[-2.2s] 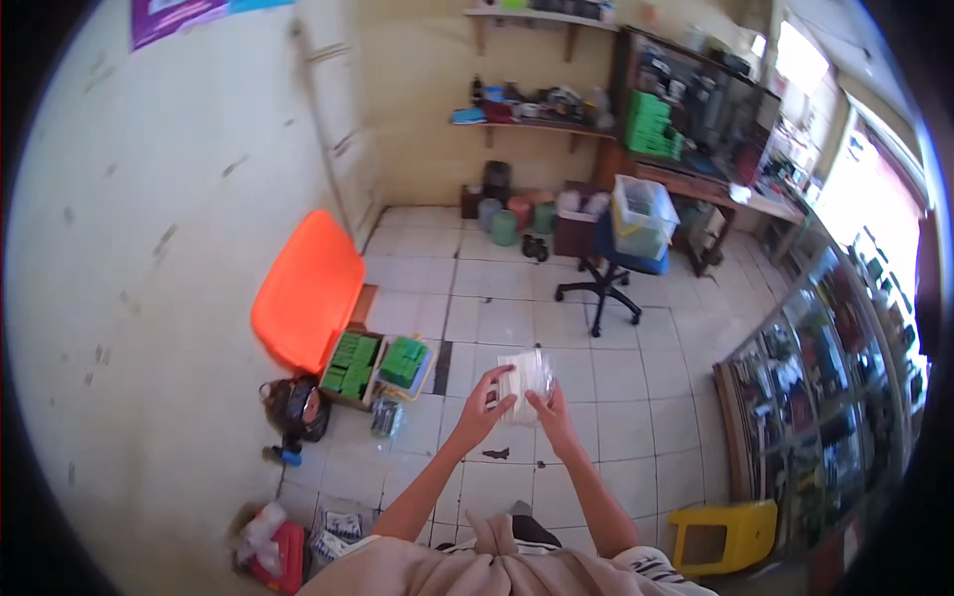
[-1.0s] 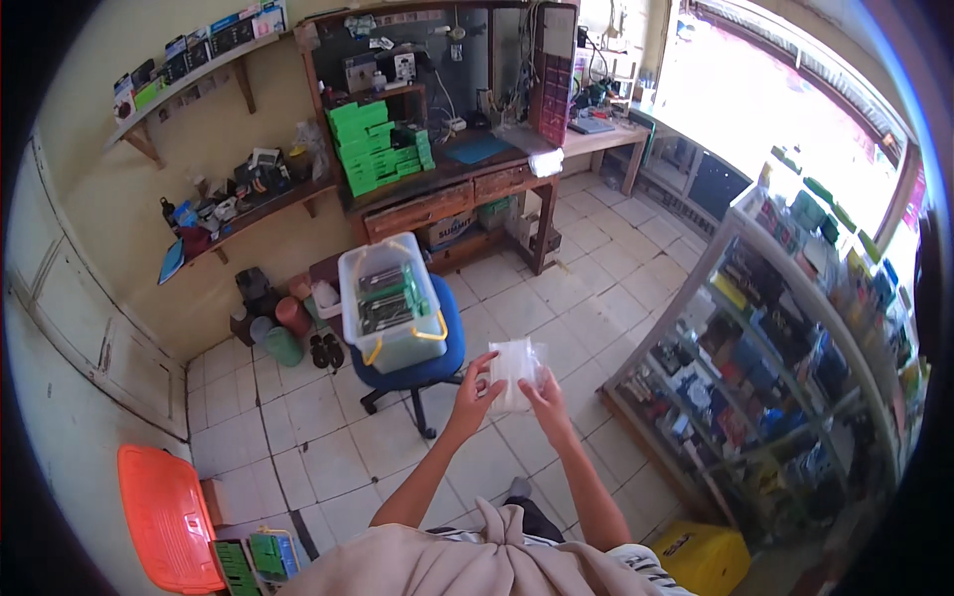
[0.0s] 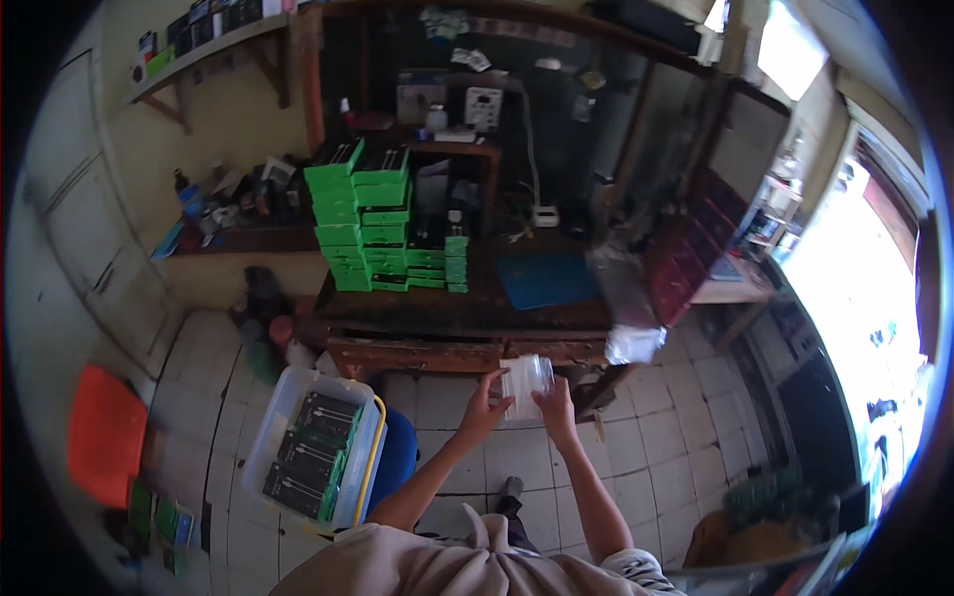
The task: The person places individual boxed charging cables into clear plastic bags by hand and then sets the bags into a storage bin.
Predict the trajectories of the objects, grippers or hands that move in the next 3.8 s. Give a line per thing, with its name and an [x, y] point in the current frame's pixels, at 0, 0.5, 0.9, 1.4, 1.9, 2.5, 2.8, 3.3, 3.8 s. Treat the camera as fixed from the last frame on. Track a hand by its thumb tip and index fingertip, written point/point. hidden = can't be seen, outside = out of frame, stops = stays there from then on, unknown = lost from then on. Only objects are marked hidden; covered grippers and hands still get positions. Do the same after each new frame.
small bundle of clear plastic bags: [525, 386] [458, 307] [456, 298] [455, 299] [463, 295] [483, 280] [480, 267] [466, 279] [462, 285]
left hand: [514, 401]/[505, 371] [470, 290]/[451, 273] [468, 275]/[441, 245] [465, 278]/[427, 246] [485, 278]/[453, 251] [504, 274]/[470, 245] [500, 249]/[471, 218] [461, 247]/[455, 227] [420, 233]/[415, 232]
right hand: [534, 391]/[546, 378] [482, 271]/[481, 261] [466, 262]/[467, 257] [459, 261]/[463, 258] [508, 247]/[514, 245] [546, 233]/[543, 240] [522, 227]/[519, 229] [494, 220]/[508, 200] [426, 222]/[424, 211]

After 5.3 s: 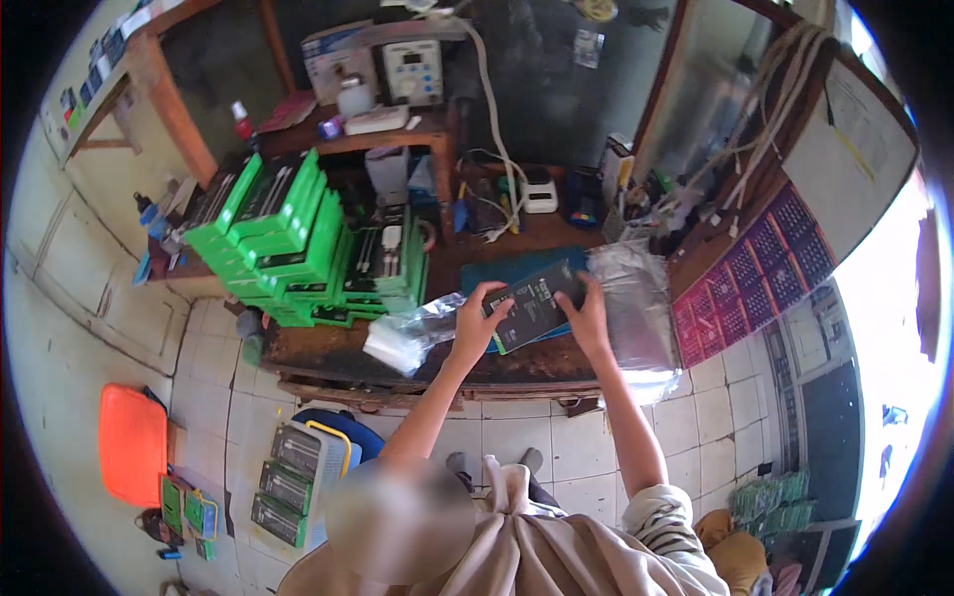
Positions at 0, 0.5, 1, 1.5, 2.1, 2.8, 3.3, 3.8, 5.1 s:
clear plastic bag: hidden hidden [655, 298] [679, 305] [533, 341] [429, 416] [408, 421] [458, 407] [503, 356]
left hand: [511, 305]/[500, 288] [556, 282]/[553, 270] [644, 331]/[650, 307] [664, 279]/[662, 268] [516, 326]/[512, 324] [425, 368]/[428, 355] [413, 355]/[406, 347] [462, 356]/[451, 340] [492, 314]/[487, 312]
right hand: [558, 291]/[579, 271] [594, 293]/[609, 276] [652, 327]/[665, 315] [676, 291]/[683, 278] [606, 287]/[606, 281] [465, 355]/[471, 349] [448, 364]/[451, 352] [498, 344]/[503, 336] [533, 309]/[578, 276]

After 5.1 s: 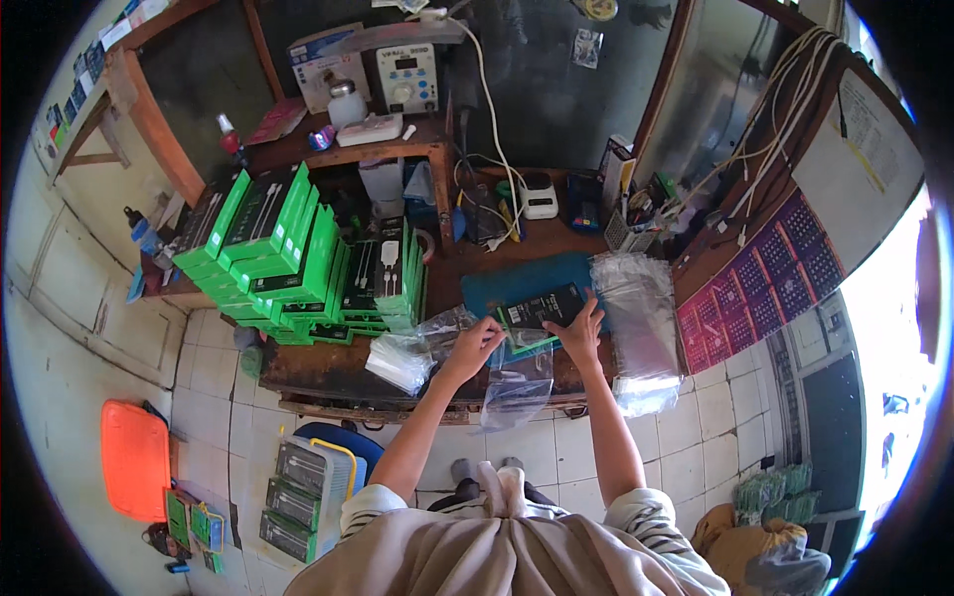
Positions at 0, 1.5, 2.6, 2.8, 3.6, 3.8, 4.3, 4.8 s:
green and black cable box: [543, 316] [575, 229] [573, 267] [568, 280] [547, 274] [537, 255] [532, 261] [525, 290]
clear plastic bag: [517, 378] [526, 392] [512, 413] [511, 417] [517, 404] [514, 402] [529, 413] [530, 410]
left hand: [505, 336]/[500, 333] [519, 350]/[520, 338] [489, 365]/[482, 356] [485, 369]/[485, 361] [523, 357]/[489, 295] [522, 341]/[486, 282] [515, 355]/[474, 233] [509, 337]/[480, 271]
right hand: [545, 327]/[591, 293] [592, 290]/[586, 261] [587, 343]/[588, 285] [583, 349]/[581, 296] [567, 342]/[577, 286] [555, 345]/[587, 261] [558, 339]/[605, 238] [556, 329]/[579, 270]

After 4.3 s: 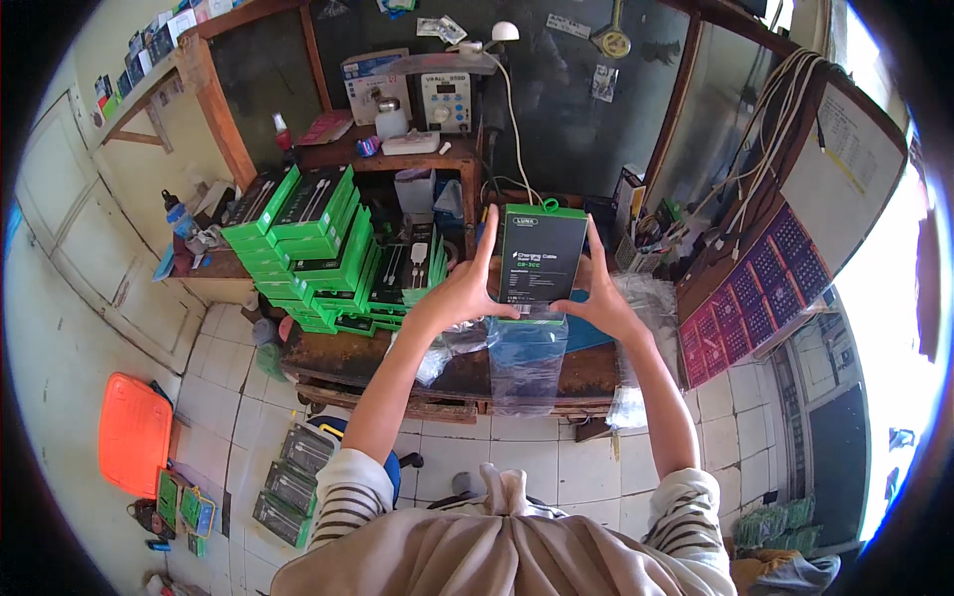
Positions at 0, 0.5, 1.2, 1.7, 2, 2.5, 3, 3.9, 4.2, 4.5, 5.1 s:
green and black cable box: [540, 261] [531, 287] [525, 317] [531, 320] [526, 319] [537, 307] [549, 339] [539, 331] [544, 329] [546, 332] [449, 347]
clear plastic bag: [526, 362] [529, 359] [522, 354] [529, 341] [529, 337] [535, 302] [557, 300] [543, 311] [544, 328] [546, 330] [447, 345]
left hand: [517, 313]/[489, 207] [512, 295]/[492, 239] [510, 303]/[505, 294] [519, 283]/[512, 264] [518, 273]/[511, 254] [516, 277]/[513, 258] [543, 275]/[542, 270] [525, 287]/[516, 270] [554, 318]/[554, 281] [536, 335]/[528, 309] [395, 437]/[368, 414]
right hand: [553, 303]/[590, 217] [551, 292]/[570, 242] [544, 308]/[550, 291] [554, 288]/[564, 284] [548, 288]/[568, 270] [534, 301]/[541, 300] [593, 259]/[598, 260] [574, 286]/[593, 267] [553, 326]/[559, 297] [555, 332]/[566, 312] [433, 415]/[452, 361]

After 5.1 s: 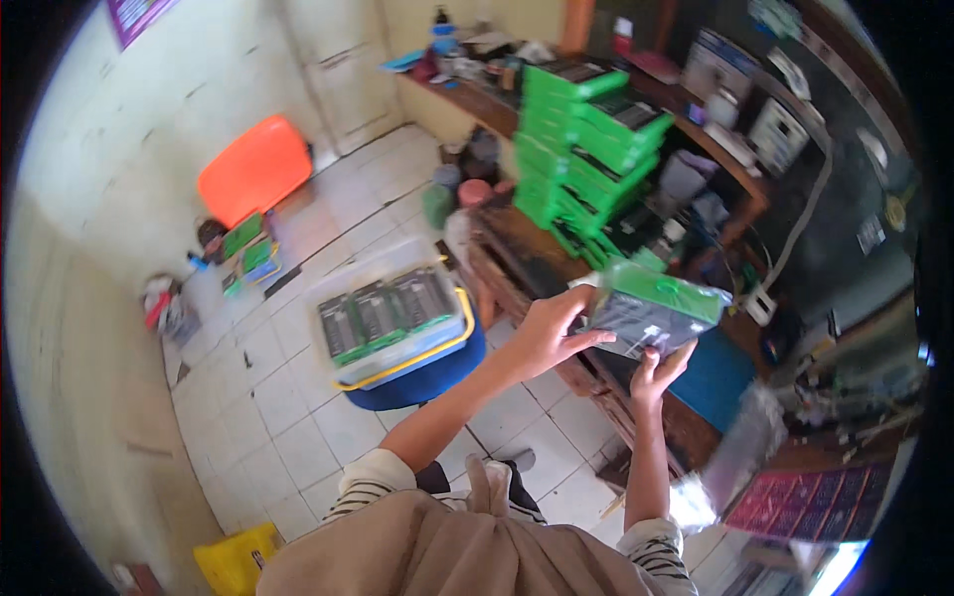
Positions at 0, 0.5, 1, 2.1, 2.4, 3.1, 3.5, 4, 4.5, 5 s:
green and black cable box: [651, 311] [382, 329] [378, 308] [372, 305] [370, 304] [366, 297] stops
clear plastic bag: [651, 308] [382, 329] [378, 308] [372, 305] [370, 304] [366, 297] stops
green and black cable box: [624, 214] [624, 214] [624, 214] [624, 214] [624, 214] [624, 214] [624, 214] [620, 211] [606, 218] [590, 230]
left hand: [603, 343]/[601, 305] [318, 352]/[303, 334] [337, 326]/[322, 285] unknown
right hand: [641, 352]/[678, 324] [337, 328]/[357, 332] [351, 291]/[366, 288] [391, 301]/[385, 270] [384, 302]/[386, 276] [549, 355]/[551, 346] [591, 264]/[600, 239] [589, 214]/[594, 206] [567, 216]/[570, 206] [564, 240]/[570, 212]

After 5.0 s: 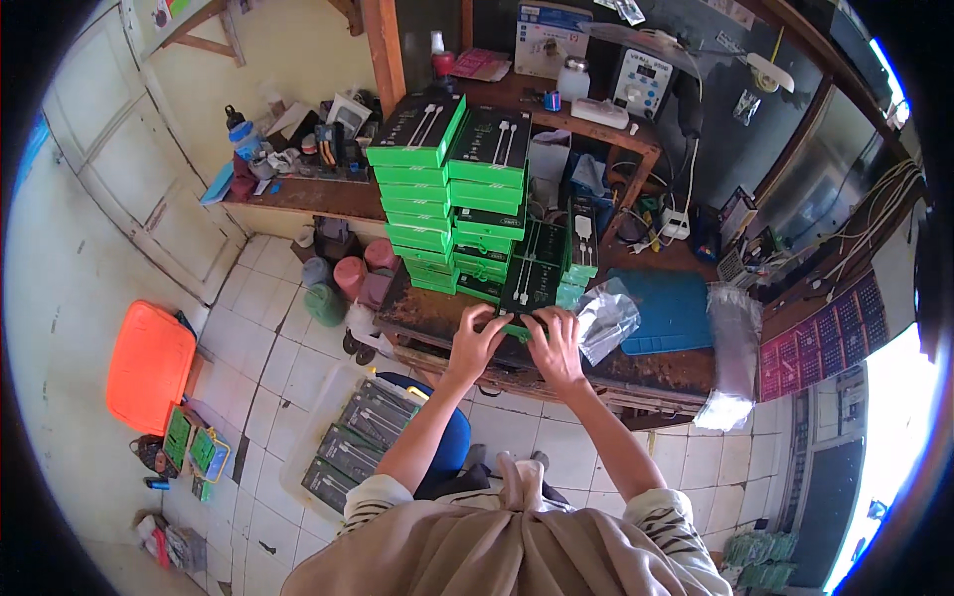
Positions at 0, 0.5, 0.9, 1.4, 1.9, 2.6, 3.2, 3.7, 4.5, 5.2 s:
small bundle of clear plastic bags: [605, 320] [605, 320] [605, 320] [605, 320] [572, 332] [512, 324] [521, 317] [512, 314] stops
green and black cable box: [529, 289] [544, 293] [656, 299] [676, 321] stops
clear plastic bag: hidden hidden hidden hidden hidden hidden hidden [763, 345] [793, 359] [756, 382]
left hand: [501, 333]/[508, 312] [522, 310]/[520, 290] [679, 321]/[683, 300] [702, 337]/[702, 329] [599, 344]/[582, 328] [533, 354]/[518, 335] [544, 323]/[534, 302] [759, 350]/[762, 339] [793, 343]/[793, 340] [740, 353]/[733, 353]
right hand: [534, 339]/[528, 314] [579, 323]/[581, 297] [699, 343]/[712, 326] [719, 360]/[722, 343] [629, 344]/[642, 308] [559, 350]/[547, 335] [587, 334]/[576, 312] [764, 367]/[772, 357] [798, 358]/[808, 345] [797, 337]/[801, 333]

